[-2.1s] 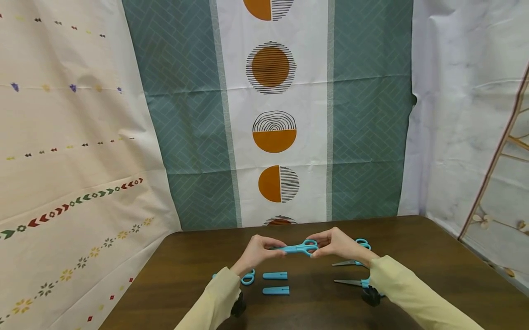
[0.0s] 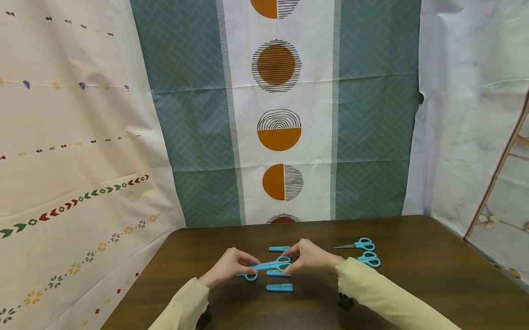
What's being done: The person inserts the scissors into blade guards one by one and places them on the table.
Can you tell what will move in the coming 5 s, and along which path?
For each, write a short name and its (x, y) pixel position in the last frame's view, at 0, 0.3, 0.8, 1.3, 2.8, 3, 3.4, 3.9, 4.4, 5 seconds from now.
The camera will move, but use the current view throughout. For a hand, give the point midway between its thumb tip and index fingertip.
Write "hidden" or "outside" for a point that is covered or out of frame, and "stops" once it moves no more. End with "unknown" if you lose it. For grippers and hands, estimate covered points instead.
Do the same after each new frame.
blue scissors sheathed in blade guard: (269, 265) (262, 272) (250, 277) (241, 286) (235, 293) (235, 294) (235, 294) (241, 294) stops
left hand: (256, 269) (247, 276) (235, 282) (227, 290) (220, 296) (221, 295) (221, 294) (234, 279) (260, 272) (277, 278)
right hand: (280, 267) (270, 274) (257, 280) (250, 292) (246, 300) (246, 299) (249, 285) (265, 275) (287, 266) (314, 259)

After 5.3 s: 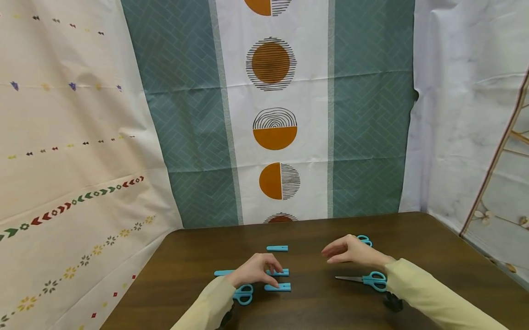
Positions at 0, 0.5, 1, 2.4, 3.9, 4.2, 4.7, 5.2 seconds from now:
blue blade guard: (278, 287) (278, 287) (278, 287) (282, 283) (275, 263) (275, 263) (273, 258) (274, 253)
blue-handled scissors: (365, 280) (365, 280) (365, 280) (367, 282) (365, 273) (360, 267) (349, 254) (344, 249)
left hand: (279, 280) (281, 283) (279, 287) (278, 284) (273, 265) (272, 265) (270, 259) (271, 254)
right hand: (324, 258) (345, 262) (368, 273) (373, 283) (370, 274) (364, 267) (355, 255) (348, 250)

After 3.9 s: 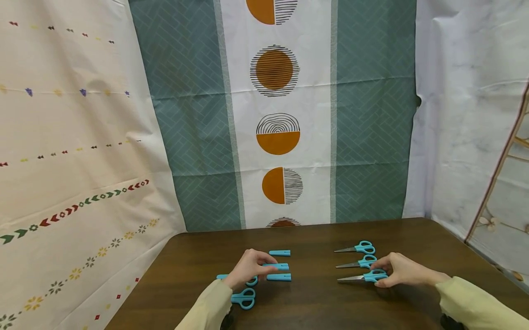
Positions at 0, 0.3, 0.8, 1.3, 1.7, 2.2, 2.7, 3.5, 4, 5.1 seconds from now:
blue blade guard: (277, 267) (277, 266) (275, 261) (276, 257) (278, 254) (280, 252) (283, 250) (284, 250) (284, 250) (289, 251)
blue-handled scissors: (366, 277) (362, 270) (352, 257) (346, 251) (340, 249) (334, 247) (328, 246) (323, 246) (320, 247) (309, 248)
left hand: (276, 269) (274, 268) (273, 263) (273, 258) (275, 256) (277, 253) (279, 252) (280, 252) stops
right hand: (373, 279) (367, 272) (357, 260) (351, 255) (345, 253) (339, 250) (333, 249) (328, 249) (325, 249) (314, 251)

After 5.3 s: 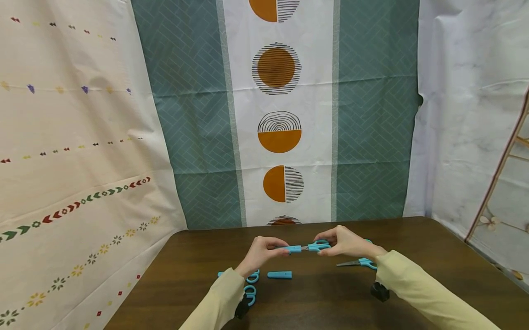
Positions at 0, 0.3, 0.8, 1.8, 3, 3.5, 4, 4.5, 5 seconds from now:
blue blade guard: (290, 249) (289, 249) (288, 250) (288, 248) (292, 247) (289, 249) (278, 247) (270, 246) (261, 245)
blue-handled scissors: (311, 247) (310, 246) (309, 247) (309, 246) (306, 246) (302, 248) (290, 246) (282, 244) (272, 244)
left hand: (285, 250) (286, 252) (285, 253) (285, 251) (289, 249) (286, 252) (274, 250) (265, 248) (255, 248)
right hand: (315, 250) (314, 249) (315, 248) (314, 247) (311, 248) (306, 250) (296, 248) (287, 244) (279, 245)

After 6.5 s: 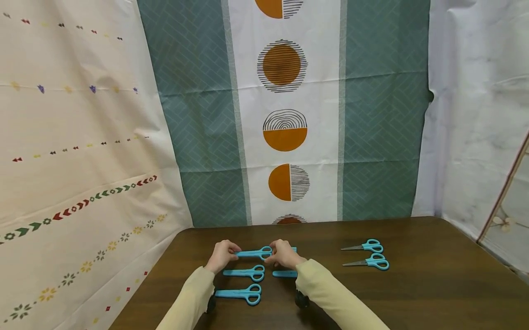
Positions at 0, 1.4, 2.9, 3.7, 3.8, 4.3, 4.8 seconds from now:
left hand: (237, 256) (235, 257) (276, 259) (288, 266) (288, 267) (287, 270) (286, 271)
right hand: (265, 254) (263, 263) (291, 246) (319, 250) (324, 250) (358, 253) (375, 259)

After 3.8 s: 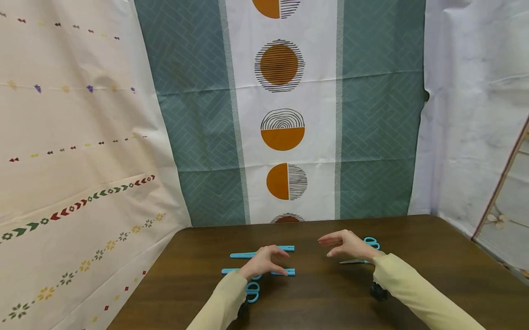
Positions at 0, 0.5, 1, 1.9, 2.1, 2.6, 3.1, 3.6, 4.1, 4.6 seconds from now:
blue blade guard: (283, 271) (283, 271) (283, 271) (286, 272) (286, 271) (285, 265) (285, 258) (283, 252) stops
blue-handled scissors: (363, 260) (363, 260) (363, 260) (364, 260) (365, 259) (364, 260) (366, 258) (362, 251) (353, 248) (348, 245)
left hand: (286, 265) (285, 268) (283, 269) (282, 272) (282, 273) (281, 267) (282, 259) (280, 253) stops
right hand: (321, 248) (355, 251) (372, 256) (373, 262) (371, 263) (369, 262) (371, 259) (367, 252) (358, 251) (354, 248)

